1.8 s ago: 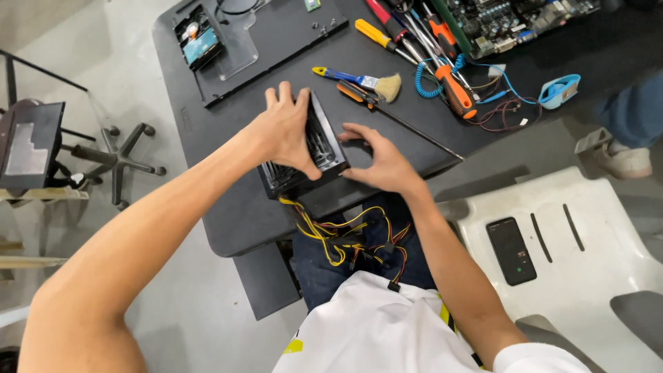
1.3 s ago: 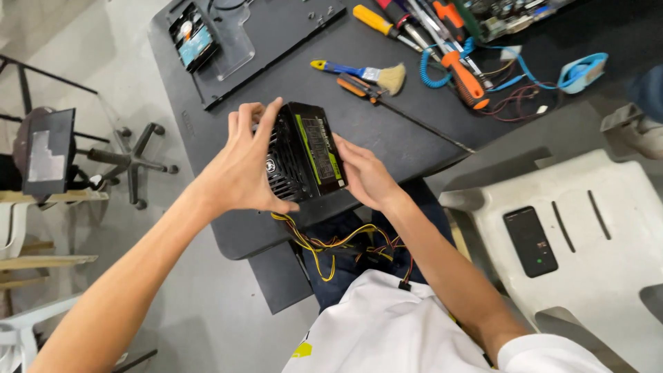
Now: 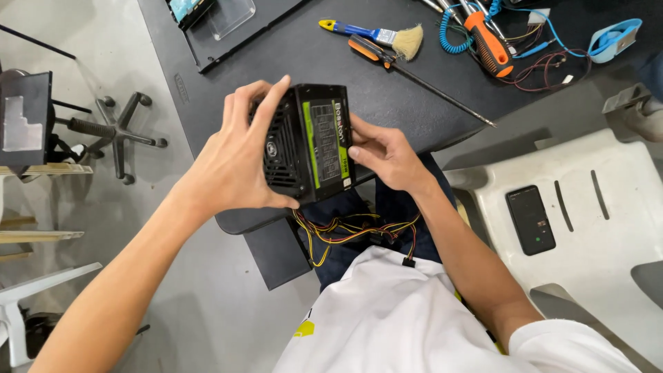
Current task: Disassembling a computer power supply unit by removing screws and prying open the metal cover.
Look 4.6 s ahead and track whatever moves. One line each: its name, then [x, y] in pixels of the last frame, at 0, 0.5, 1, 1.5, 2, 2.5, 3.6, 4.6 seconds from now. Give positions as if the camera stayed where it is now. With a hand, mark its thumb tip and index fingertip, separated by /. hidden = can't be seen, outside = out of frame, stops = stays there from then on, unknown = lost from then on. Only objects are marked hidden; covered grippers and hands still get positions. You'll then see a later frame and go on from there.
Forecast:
black power supply unit with cables: [309, 145] [325, 127] [306, 123] [295, 125] [286, 116] [314, 110] [328, 110] [322, 102]
black power supply cover with fan grille: [282, 147] [328, 120] [305, 112] [300, 119] [291, 106] [316, 97] [318, 53] [325, 34]
left hand: [300, 210]/[283, 79] [329, 175]/[343, 66] [300, 181]/[240, 99] [306, 174]/[251, 85] [304, 168]/[239, 91] [316, 141]/[269, 105] [310, 120]/[273, 92] [303, 111]/[270, 92]
right hand: [351, 151]/[341, 111] [352, 143]/[353, 73] [329, 164]/[285, 72] [332, 168]/[265, 85] [329, 150]/[267, 66] [344, 153]/[289, 62] [342, 94]/[295, 26] [349, 61]/[300, 25]

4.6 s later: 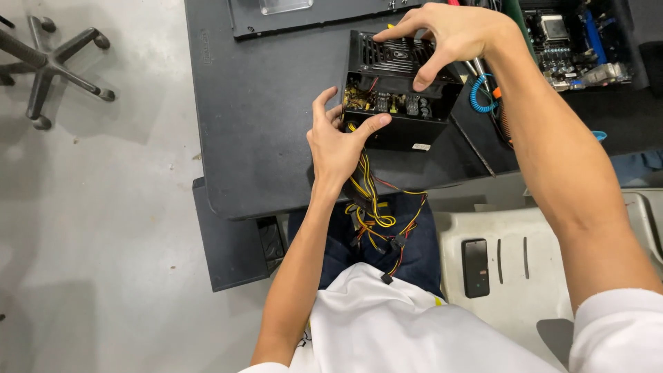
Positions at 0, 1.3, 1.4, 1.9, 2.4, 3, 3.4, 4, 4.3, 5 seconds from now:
black power supply unit with cables: [396, 114] [388, 139] stops
black power supply cover with fan grille: [402, 56] [391, 87] stops
left hand: [386, 115]/[336, 87] [377, 151]/[331, 114] [377, 151]/[331, 114] [376, 145]/[330, 110] [378, 150]/[329, 112] [377, 150]/[329, 112] [378, 151]/[330, 114] [377, 152]/[333, 116] [377, 153]/[336, 118] [371, 152]/[339, 120]
right hand: [418, 87]/[377, 39] [412, 133]/[372, 59] [412, 135]/[373, 61] [416, 126]/[371, 56] [412, 139]/[373, 63] [416, 130]/[372, 60] [416, 132]/[372, 60] [418, 135]/[372, 62] [418, 137]/[372, 64] [421, 131]/[372, 61]

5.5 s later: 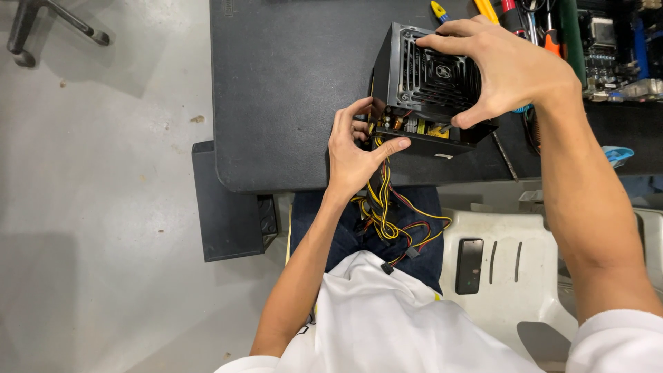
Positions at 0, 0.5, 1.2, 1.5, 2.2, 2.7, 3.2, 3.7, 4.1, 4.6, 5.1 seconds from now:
black power supply unit with cables: [425, 131] [424, 130] [425, 131] [424, 130] [429, 126] [424, 106] [429, 98] [426, 123] [424, 131] [429, 110] [425, 113]
black power supply cover with fan grille: [439, 72] [439, 71] [439, 72] [439, 71] [445, 68] [441, 51] [449, 40] [438, 67] [434, 83] [430, 95] [425, 100]
left hand: [405, 141]/[372, 101] [406, 141]/[373, 101] [405, 142]/[373, 101] [406, 142]/[373, 101] [398, 140]/[377, 104] [385, 124]/[371, 93] [386, 112]/[374, 79] [382, 127]/[370, 102] [371, 138]/[368, 116] [378, 130]/[369, 125] [375, 132]/[367, 128]
right hand: [459, 126]/[421, 39] [460, 126]/[421, 41] [460, 126]/[421, 40] [460, 126]/[420, 40] [473, 120]/[424, 39] [472, 106]/[422, 20] [469, 103]/[430, 7] [455, 129]/[420, 37] [443, 145]/[417, 54] [433, 160]/[417, 68] [427, 162]/[411, 73]

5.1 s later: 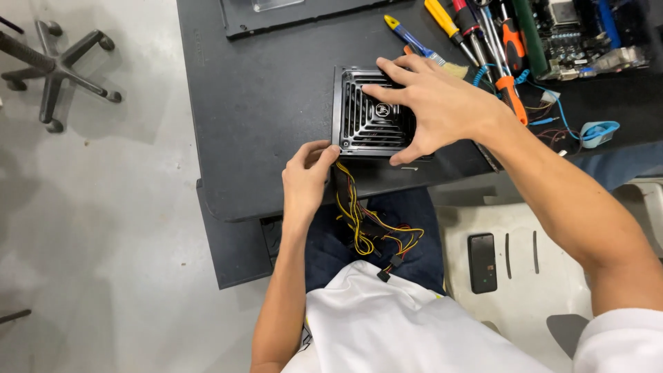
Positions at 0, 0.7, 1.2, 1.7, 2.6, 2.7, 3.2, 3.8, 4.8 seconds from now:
black power supply unit with cables: [383, 122] [381, 124] [375, 123] [372, 125] [372, 132] [371, 132] [378, 130] [379, 126] [377, 135]
left hand: [335, 148]/[334, 145] [369, 97]/[337, 76] [392, 175]/[375, 119] [396, 176]/[383, 128] [386, 181]/[378, 134] [386, 183]/[378, 134] [396, 183]/[381, 132] [401, 182]/[377, 130] [385, 183]/[365, 89]
right hand: [396, 168]/[365, 88] [407, 90]/[418, 54] [417, 124]/[430, 81] [399, 156]/[405, 94] [376, 176]/[393, 101] [377, 178]/[387, 115] [395, 180]/[377, 133] [400, 171]/[369, 118] [388, 148]/[419, 122]

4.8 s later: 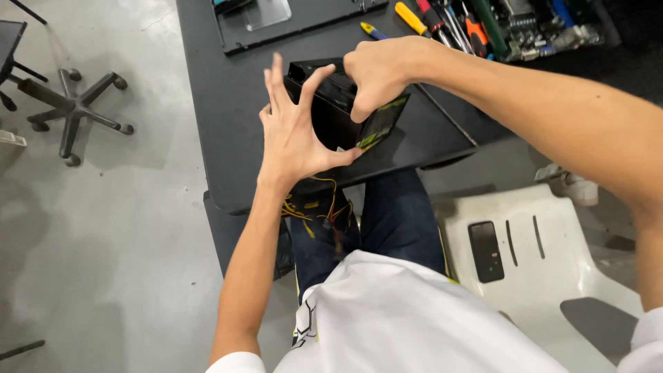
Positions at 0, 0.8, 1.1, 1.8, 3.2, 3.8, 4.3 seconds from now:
black power supply unit with cables: [347, 109] [324, 84] [330, 87] [336, 90] [333, 121] stops
black power supply cover with fan grille: [342, 91] [327, 63] [328, 69] [332, 71] [337, 114] stops
left hand: [361, 153]/[332, 69] [333, 118]/[336, 16] [332, 141]/[329, 19] [321, 144]/[331, 23] [331, 186]/[295, 86] [332, 184]/[301, 91] [319, 178]/[292, 94]
right hand: [359, 121]/[381, 92] [356, 82]/[356, 77] [359, 81]/[356, 88] [375, 74]/[355, 93] [366, 161]/[300, 100] [371, 157]/[306, 110] [343, 126]/[324, 73]

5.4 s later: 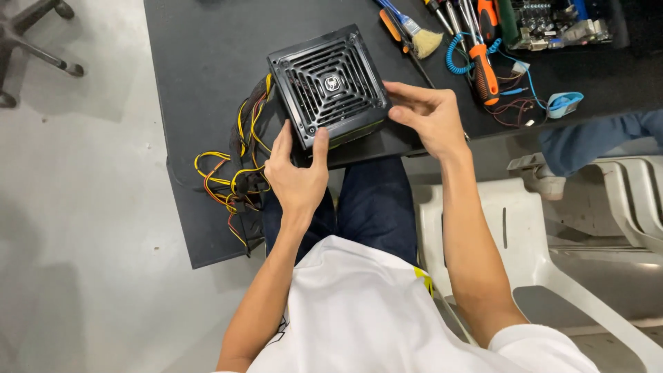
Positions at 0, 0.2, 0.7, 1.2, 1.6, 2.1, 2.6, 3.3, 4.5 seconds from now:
black power supply unit with cables: [329, 95] [331, 93] [331, 94] [331, 94] [334, 89] [315, 98] [312, 95] [317, 94] [357, 61]
black power supply cover with fan grille: [330, 85] [332, 83] [332, 85] [332, 86] [335, 82] [320, 90] [317, 89] [322, 89] [355, 49]
left hand: [325, 134]/[286, 117] [320, 130]/[292, 116] [305, 108]/[289, 138] [297, 97]/[283, 134] [299, 132]/[297, 109] [304, 153]/[271, 93] [309, 152]/[283, 56] [319, 157]/[280, 58] [343, 103]/[321, 17]
right hand: [387, 110]/[390, 85] [381, 109]/[388, 87] [383, 81]/[383, 64] [373, 82]/[373, 48] [360, 58]/[357, 22] [329, 156]/[272, 60] [328, 149]/[285, 115] [316, 159]/[263, 100] outside

